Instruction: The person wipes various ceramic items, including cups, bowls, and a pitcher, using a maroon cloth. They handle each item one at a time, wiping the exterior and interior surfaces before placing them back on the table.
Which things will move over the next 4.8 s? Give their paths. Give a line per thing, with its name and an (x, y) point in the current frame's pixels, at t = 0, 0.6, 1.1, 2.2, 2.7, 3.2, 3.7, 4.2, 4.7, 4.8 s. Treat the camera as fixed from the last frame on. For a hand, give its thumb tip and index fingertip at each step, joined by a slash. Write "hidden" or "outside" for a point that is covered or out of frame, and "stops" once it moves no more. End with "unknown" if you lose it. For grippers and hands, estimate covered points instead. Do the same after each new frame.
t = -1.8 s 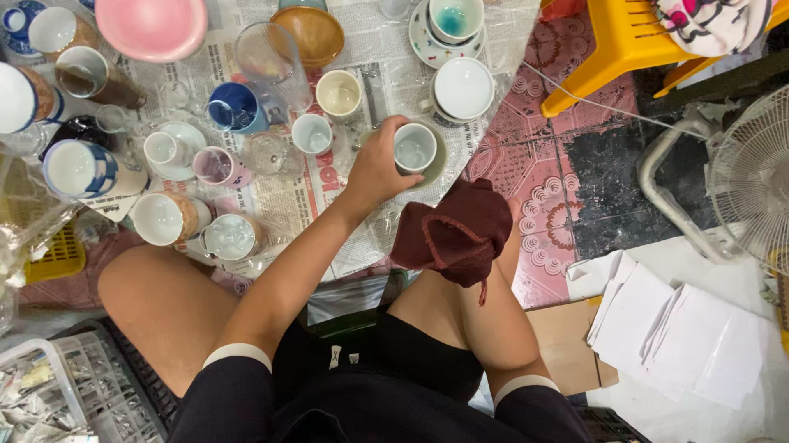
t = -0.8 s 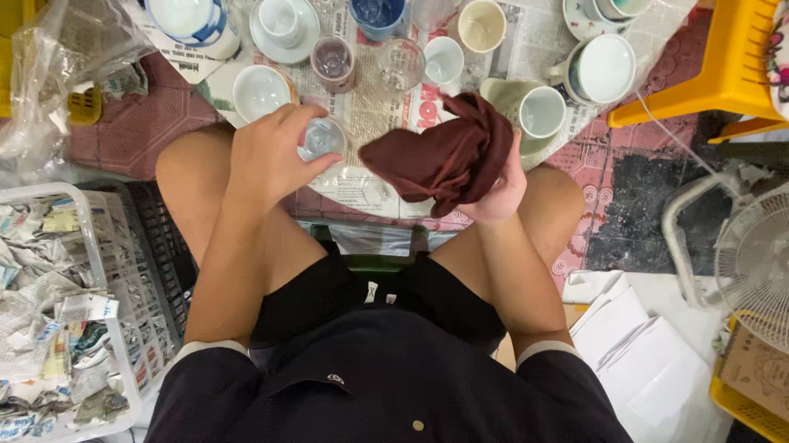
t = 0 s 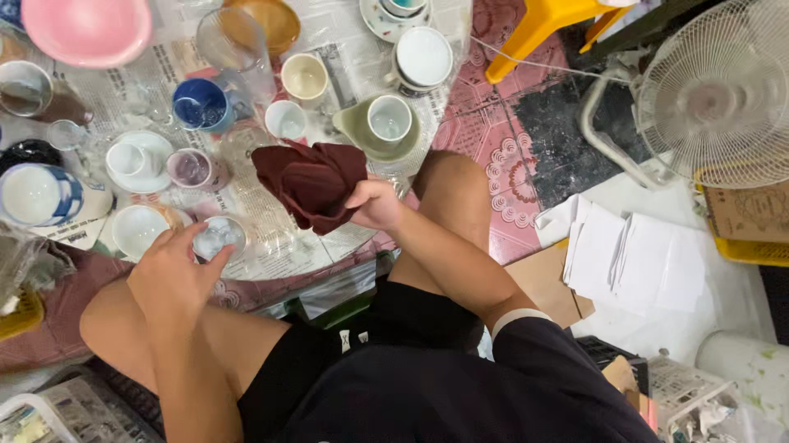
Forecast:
maroon cloth: (311, 182) (328, 209) (304, 211) (397, 212) (462, 221) (323, 199) (321, 177) (314, 172) (311, 167) (317, 165)
small clear glass: (218, 237) (242, 260) (256, 247) (328, 228) (399, 234) (290, 238) (278, 206) (281, 211) (294, 200) (284, 202)
left hand: (232, 244)/(207, 221) (256, 260)/(230, 230) (263, 260)/(236, 233) (318, 221)/(334, 228) (400, 257)/(394, 215) (265, 218)/(283, 229) (285, 225)/(266, 203) (284, 231)/(271, 206) (284, 210)/(289, 202) (289, 220)/(283, 195)
right hand: (353, 198)/(317, 168) (352, 226)/(324, 189) (298, 221)/(276, 198) (359, 216)/(351, 205) (438, 222)/(430, 214) (310, 191)/(288, 205) (313, 176)/(302, 171) (306, 168)/(296, 168) (307, 167)/(297, 162) (312, 162)/(300, 157)

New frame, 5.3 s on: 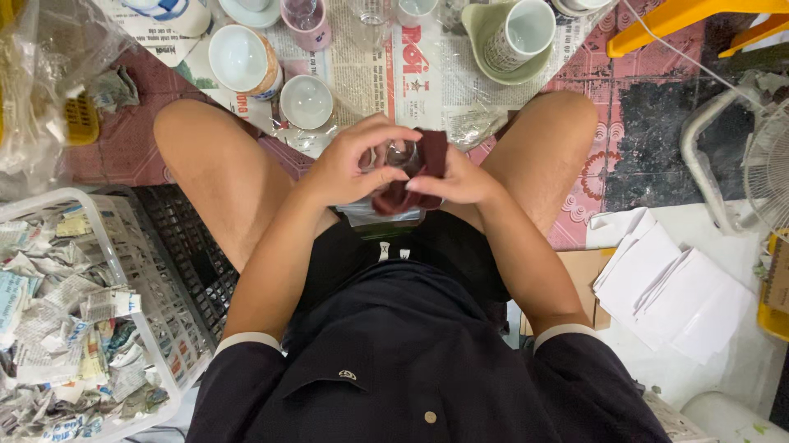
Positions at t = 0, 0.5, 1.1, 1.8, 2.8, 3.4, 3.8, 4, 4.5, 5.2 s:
maroon cloth: (424, 166) (426, 136) (464, 132) (464, 128) (465, 131) (448, 137) (423, 154) (412, 161) (415, 157) (419, 130)
small clear glass: (397, 156) (386, 147) (415, 155) (413, 149) (415, 154) (402, 146) (396, 154) (383, 145) (380, 147) (381, 137)
left hand: (405, 177)/(413, 136) (407, 148)/(380, 154) (419, 171)/(410, 137) (408, 151)/(403, 138) (402, 144)/(405, 173) (404, 155)/(401, 131) (411, 158)/(402, 139) (402, 152)/(395, 138) (394, 163)/(401, 133) (379, 117)/(366, 155)
right hand: (410, 182)/(401, 147) (391, 151)/(393, 128) (462, 110)/(447, 117) (454, 121)/(442, 120) (456, 133)/(439, 122) (427, 145)/(422, 129) (404, 191)/(393, 156) (413, 192)/(396, 171) (399, 181)/(395, 159) (392, 157)/(394, 139)

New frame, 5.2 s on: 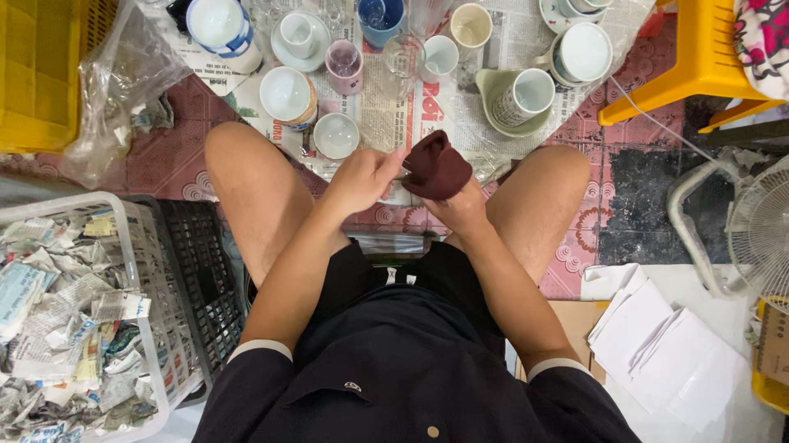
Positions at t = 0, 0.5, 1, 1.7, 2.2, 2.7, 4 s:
maroon cloth: (436, 166) (463, 164) (446, 168) (449, 173) (459, 174) (458, 156) (449, 156)
small clear glass: (402, 170) (417, 172) (404, 179) (410, 175) (412, 185) (416, 169) (409, 161)
left hand: (402, 152)/(387, 185) (423, 187)/(416, 174) (412, 173)/(407, 184) (418, 194)/(402, 176) (413, 162)/(413, 203) (418, 189)/(415, 149) (421, 167)/(407, 173)
right hand: (410, 188)/(415, 171) (462, 163)/(451, 159) (456, 160)/(450, 150) (462, 150)/(451, 154) (462, 181)/(460, 156) (467, 149)/(456, 148) (464, 147)/(459, 143)

